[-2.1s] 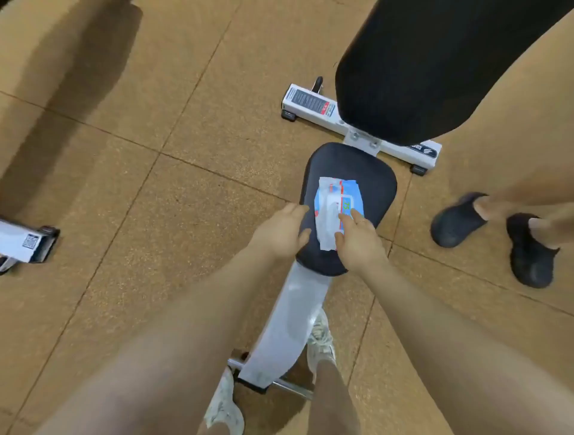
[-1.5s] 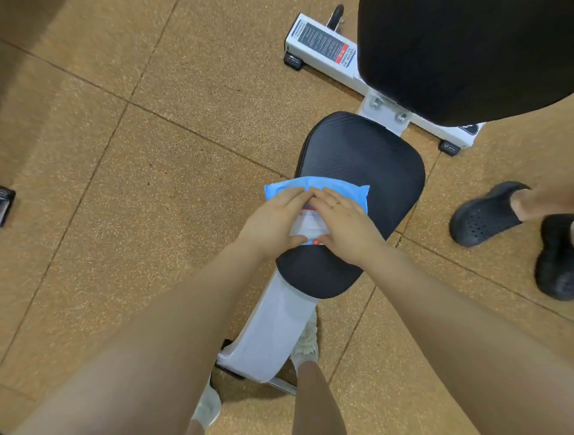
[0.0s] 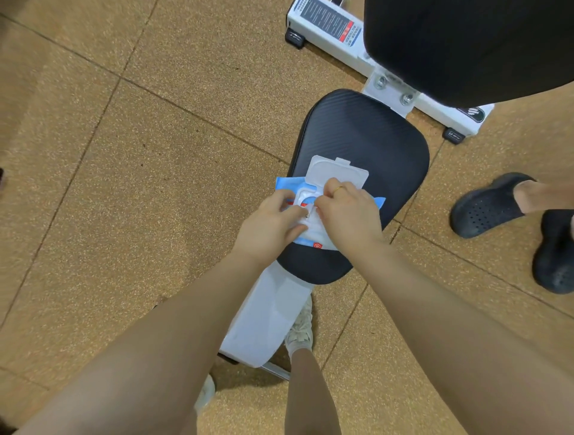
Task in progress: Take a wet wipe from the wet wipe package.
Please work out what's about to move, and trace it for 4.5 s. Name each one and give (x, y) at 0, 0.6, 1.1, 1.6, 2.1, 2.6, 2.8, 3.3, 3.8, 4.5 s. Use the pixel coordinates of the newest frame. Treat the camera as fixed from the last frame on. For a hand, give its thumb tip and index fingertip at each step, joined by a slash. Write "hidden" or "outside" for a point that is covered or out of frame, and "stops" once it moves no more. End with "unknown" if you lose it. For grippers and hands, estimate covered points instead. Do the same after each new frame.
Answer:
white wet wipe: hidden hidden hidden hidden hidden hidden hidden (338, 215) (324, 218) (373, 223)
left hand: (307, 226)/(302, 220) (299, 224)/(297, 208) (300, 224)/(298, 211) (301, 224)/(299, 211) (300, 224)/(298, 211) (299, 225)/(306, 205) (298, 224)/(307, 205) (299, 223)/(306, 202) (293, 235)/(309, 226) (299, 218)/(311, 200)
right hand: (324, 229)/(328, 221) (321, 216)/(325, 215) (318, 210)/(320, 199) (337, 217)/(336, 220) (330, 203)/(333, 208) (330, 205)/(333, 203) (332, 212)/(334, 212) (348, 219)/(350, 226) (330, 211)/(324, 215) (401, 195)/(394, 201)

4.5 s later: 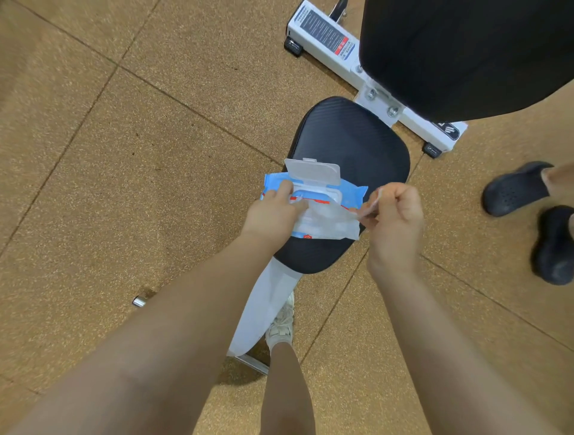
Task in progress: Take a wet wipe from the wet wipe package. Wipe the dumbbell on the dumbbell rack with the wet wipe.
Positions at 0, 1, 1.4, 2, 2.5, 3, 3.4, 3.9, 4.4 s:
blue and white wet wipe package: (315, 208) (318, 206) (316, 195) (335, 202) (340, 238) (340, 238) (340, 238) hidden hidden
white wet wipe: (361, 213) (399, 220) (410, 207) (341, 214) (261, 220) hidden hidden outside outside
left hand: (292, 210)/(303, 195) (319, 206)/(314, 198) (309, 199)/(311, 192) (307, 222)/(331, 202) (257, 220)/(249, 216) unknown
right hand: (386, 190)/(380, 194) (348, 190)/(348, 166) (353, 187)/(339, 173) (343, 199)/(333, 185) (231, 167)/(215, 173) unknown

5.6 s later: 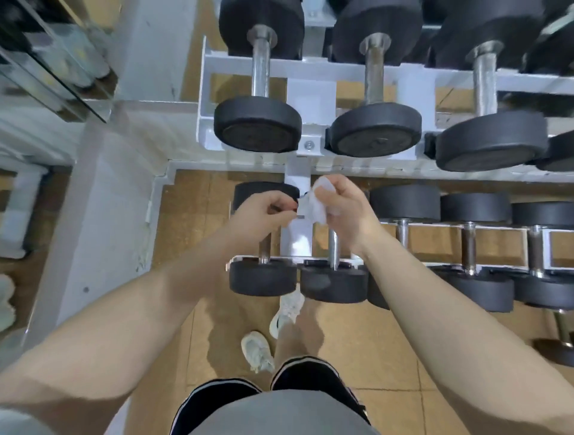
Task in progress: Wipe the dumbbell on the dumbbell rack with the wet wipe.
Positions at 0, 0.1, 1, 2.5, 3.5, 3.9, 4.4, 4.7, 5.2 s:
white wet wipe: (316, 201) (310, 175) (266, 35) (282, 110) (261, 94) (241, 61) (241, 48) (259, 80) (282, 102)
left hand: (296, 211)/(299, 206) (282, 175)/(287, 170) (259, 104)/(257, 60) (256, 97)/(257, 56) (257, 98)/(258, 68) (247, 104)/(248, 84) (233, 101)/(236, 88) (239, 91)/(247, 79) (260, 85)/(255, 54)
right hand: (313, 191)/(313, 190) (307, 164)/(305, 157) (273, 40)/(262, 33) (280, 112)/(270, 107) (258, 98)/(251, 93) (250, 63)/(255, 80) (258, 51)/(260, 73) (273, 73)/(253, 77) (276, 110)/(267, 104)

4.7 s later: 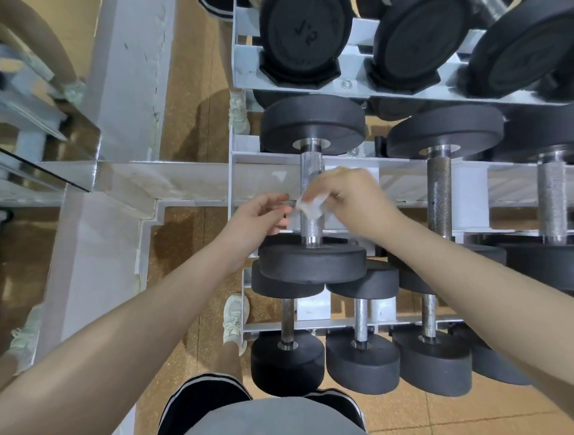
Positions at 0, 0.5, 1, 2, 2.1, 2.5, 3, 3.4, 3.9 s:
white wet wipe: (312, 206) (327, 210) (329, 210) (297, 144) (298, 154) (302, 191) (321, 203) (325, 208) (327, 190)
left hand: (283, 210)/(290, 194) (310, 206)/(302, 167) (310, 206)/(306, 172) (269, 182)/(287, 176) (259, 182)/(278, 179) (264, 185)/(280, 182) (297, 200)/(302, 172) (298, 200)/(304, 169) (313, 220)/(306, 167)
right hand: (329, 198)/(306, 204) (321, 220)/(308, 210) (326, 216)/(310, 204) (297, 166)/(299, 180) (298, 172)/(302, 192) (312, 189)/(306, 200) (320, 199)/(313, 195) (316, 203)/(313, 207) (322, 189)/(313, 176)

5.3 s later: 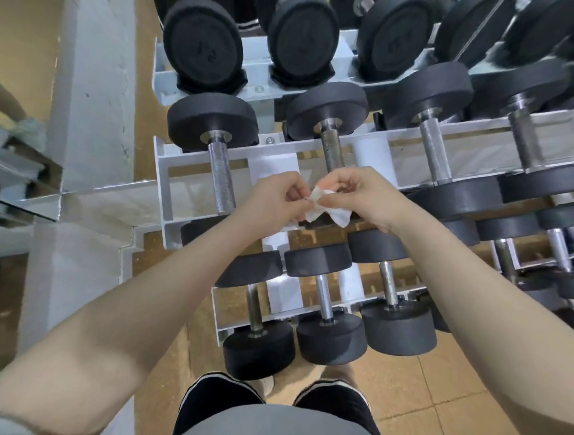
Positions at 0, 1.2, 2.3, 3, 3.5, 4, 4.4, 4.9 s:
white wet wipe: (326, 206) (335, 132) (339, 181) (346, 151) (350, 180) (355, 186) (316, 158) (313, 158)
left hand: (315, 200)/(310, 198) (327, 181)/(329, 149) (320, 174)/(324, 152) (340, 180)/(332, 143) (341, 182)/(332, 143) (339, 181)/(330, 143) (304, 164)/(303, 152) (306, 167)/(308, 159)
right hand: (316, 201)/(313, 190) (341, 135)/(334, 137) (345, 178)/(337, 184) (341, 158)/(343, 150) (350, 183)/(340, 180) (350, 187)/(348, 182) (331, 149)/(327, 162) (334, 149)/(334, 162)

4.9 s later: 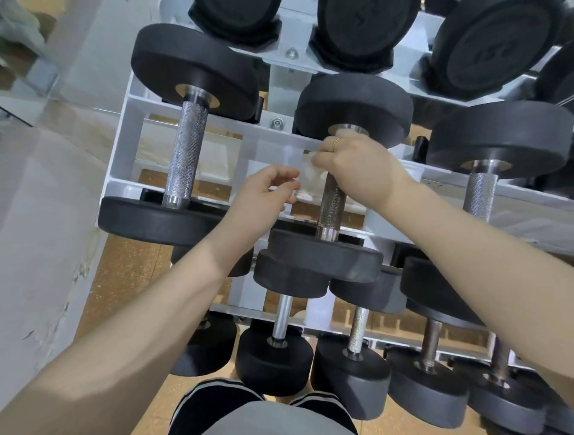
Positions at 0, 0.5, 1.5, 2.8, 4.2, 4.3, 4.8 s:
white wet wipe: (311, 169) (365, 157) (351, 192) (327, 164) (355, 177) (360, 150) (357, 149)
left hand: (294, 179)/(301, 169) (334, 204)/(332, 157) (332, 206)/(341, 156) (293, 168)/(307, 160) (333, 203)/(341, 161) (334, 204)/(341, 161) (332, 203)/(337, 161)
right hand: (341, 167)/(336, 183) (371, 167)/(367, 160) (352, 198)/(351, 191) (348, 163)/(340, 160) (342, 185)/(342, 172) (350, 154)/(351, 141) (345, 157)/(343, 146)

